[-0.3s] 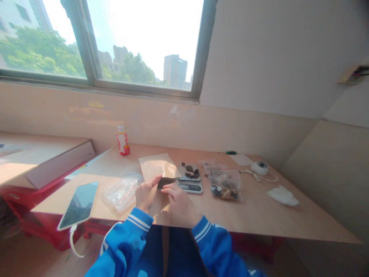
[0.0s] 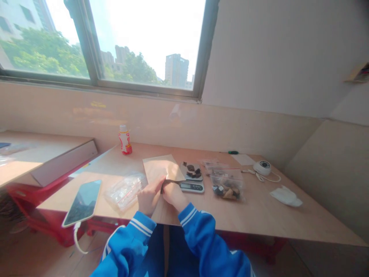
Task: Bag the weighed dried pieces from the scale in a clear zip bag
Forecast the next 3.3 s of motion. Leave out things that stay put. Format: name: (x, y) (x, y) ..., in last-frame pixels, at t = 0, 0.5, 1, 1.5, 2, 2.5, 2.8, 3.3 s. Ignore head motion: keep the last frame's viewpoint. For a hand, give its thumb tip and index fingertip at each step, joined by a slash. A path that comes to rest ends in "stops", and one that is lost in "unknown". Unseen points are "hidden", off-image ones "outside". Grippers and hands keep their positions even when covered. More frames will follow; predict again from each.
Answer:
left hand: (159, 187)/(165, 177) (157, 185)/(164, 177) (155, 176)/(158, 170) (154, 177)/(157, 171) (155, 181)/(157, 174) stops

